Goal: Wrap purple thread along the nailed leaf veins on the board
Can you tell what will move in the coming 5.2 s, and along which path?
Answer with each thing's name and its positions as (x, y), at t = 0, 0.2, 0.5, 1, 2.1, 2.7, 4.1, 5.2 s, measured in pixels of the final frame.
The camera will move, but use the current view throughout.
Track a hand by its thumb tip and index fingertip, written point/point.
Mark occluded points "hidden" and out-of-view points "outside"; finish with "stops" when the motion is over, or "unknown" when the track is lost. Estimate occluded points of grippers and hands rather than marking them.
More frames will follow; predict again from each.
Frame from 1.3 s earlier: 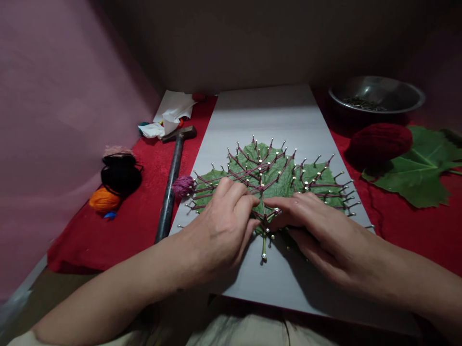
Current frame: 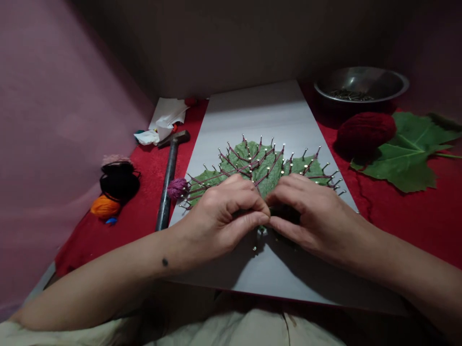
purple thread strand: (269, 217) (273, 203) (268, 204) stops
left hand: (268, 213)/(265, 226) (268, 199)/(264, 210) (257, 182)/(262, 174) (252, 207)/(254, 212) (250, 208)/(254, 212) (254, 209)/(255, 216) (258, 210)/(266, 205) (256, 214)/(269, 217)
right hand: (268, 213)/(268, 210) (266, 206)/(274, 221) (276, 203)/(273, 215) (278, 201)/(288, 217) (281, 203)/(292, 216) (281, 203)/(290, 216) (276, 211)/(273, 217) (279, 213)/(277, 223)

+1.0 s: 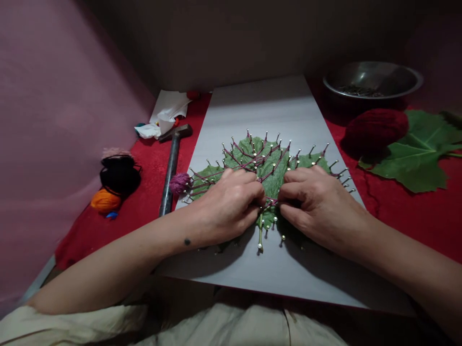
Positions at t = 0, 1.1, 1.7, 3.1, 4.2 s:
left hand: (256, 204)/(259, 209) (255, 204)/(258, 209) (258, 206)/(259, 213) (263, 207)/(271, 202) (262, 211)/(275, 214)
right hand: (284, 198)/(294, 214) (287, 201)/(298, 214) (287, 201)/(297, 213) (281, 208)/(277, 215) (285, 211)/(281, 221)

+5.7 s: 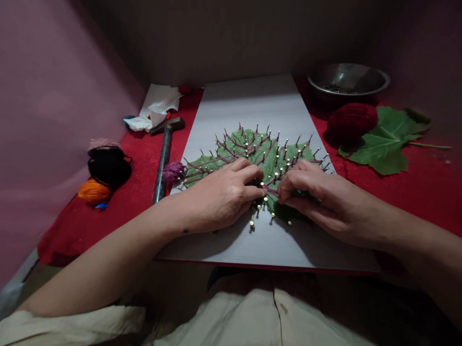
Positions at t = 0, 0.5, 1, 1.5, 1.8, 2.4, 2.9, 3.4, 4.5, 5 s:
small purple yarn ball: (174, 173) (174, 173) (174, 173) (174, 173) (194, 159) (256, 113) (248, 149) (245, 145) (173, 166) (173, 166)
purple thread strand: (271, 192) (277, 201) (276, 202) (277, 204) (273, 205) (275, 174) (264, 198) (266, 195) (269, 200) (270, 203)
left hand: (256, 197)/(266, 199) (256, 197)/(263, 200) (252, 182)/(264, 181) (239, 164)/(240, 169) (204, 164)/(205, 170) (253, 112)/(264, 118) (244, 145)/(252, 151) (247, 148)/(255, 155) (251, 142)/(249, 144) (252, 148)/(251, 150)
right hand: (289, 196)/(287, 208) (300, 214)/(296, 219) (300, 214)/(297, 218) (298, 211)/(295, 218) (295, 215)/(295, 223) (298, 214)/(296, 224) (301, 217)/(293, 226) (301, 220)/(285, 217) (300, 229)/(292, 216) (309, 251)/(292, 233)

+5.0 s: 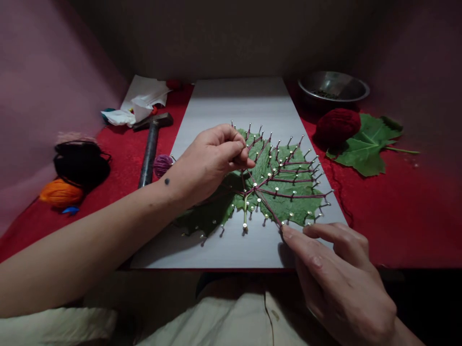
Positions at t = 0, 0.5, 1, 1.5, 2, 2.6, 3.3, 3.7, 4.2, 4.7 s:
purple thread strand: (265, 204) (266, 203) (263, 202) (264, 203) (258, 198) (254, 187) (250, 188) (249, 189) (248, 190) (244, 189)
left hand: (246, 148)/(246, 149) (245, 148)/(243, 150) (238, 146)/(235, 145) (240, 150)/(237, 150) (245, 154)/(243, 155) (248, 158)/(251, 161) (241, 163)/(245, 167) (240, 171)/(242, 178) stops
right hand: (303, 251)/(287, 234) (301, 255)/(287, 233) (281, 264)/(272, 243) (285, 260)/(277, 241) (304, 221)/(283, 215) (268, 193)/(261, 199) (267, 189)/(253, 195) (265, 194)/(261, 204) (266, 194)/(251, 200) (264, 192)/(251, 198)

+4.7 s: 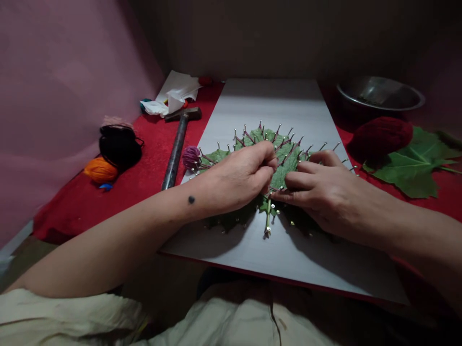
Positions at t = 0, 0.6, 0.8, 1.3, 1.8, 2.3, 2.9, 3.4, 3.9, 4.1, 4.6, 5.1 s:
purple thread strand: (270, 190) (269, 190) (269, 189) (259, 190) (269, 189) (269, 191) (274, 193) (303, 194) (284, 191) (284, 189) (274, 192) (271, 192)
left hand: (267, 170)/(273, 177) (263, 169)/(271, 177) (263, 169)/(271, 178) (241, 166)/(243, 171) (253, 174)/(251, 187) (253, 173)/(248, 185) (259, 181)/(250, 197) (287, 194)/(278, 213) (280, 180)/(272, 193) (280, 176)/(273, 186) (262, 175)/(260, 185) (250, 176)/(245, 186)
right hand: (290, 197)/(274, 201) (297, 198)/(268, 201) (295, 198)/(268, 201) (297, 198)/(269, 202) (294, 197)/(269, 203) (300, 198)/(277, 202) (296, 200)/(279, 209) (303, 200)/(290, 210) (287, 203)/(280, 206) (286, 194)/(289, 205) (284, 183)/(289, 195) (289, 198)/(289, 210)

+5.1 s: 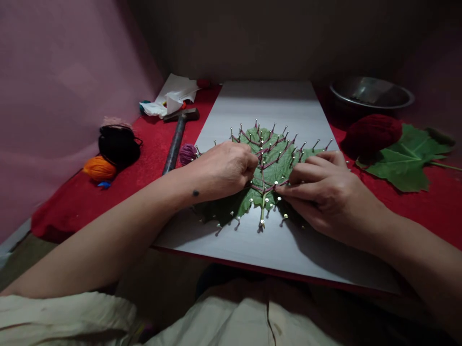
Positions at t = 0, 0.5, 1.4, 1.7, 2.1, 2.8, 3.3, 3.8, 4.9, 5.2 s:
left hand: (245, 172)/(241, 182) (246, 173)/(242, 183) (246, 176)/(237, 189) (242, 190)/(247, 201) (240, 195)/(242, 206) (245, 200)/(244, 209) (238, 194)/(239, 208) (237, 192)/(237, 206) (254, 186)/(265, 199) (269, 176)/(262, 187)
right hand: (283, 191)/(283, 204) (288, 192)/(285, 207) (285, 192)/(280, 201) (287, 193)/(278, 198) (286, 192)/(272, 198) (283, 193)/(265, 198) (330, 162)/(312, 159) (321, 166)/(301, 165) (289, 196)/(264, 195) (288, 197)/(271, 201)

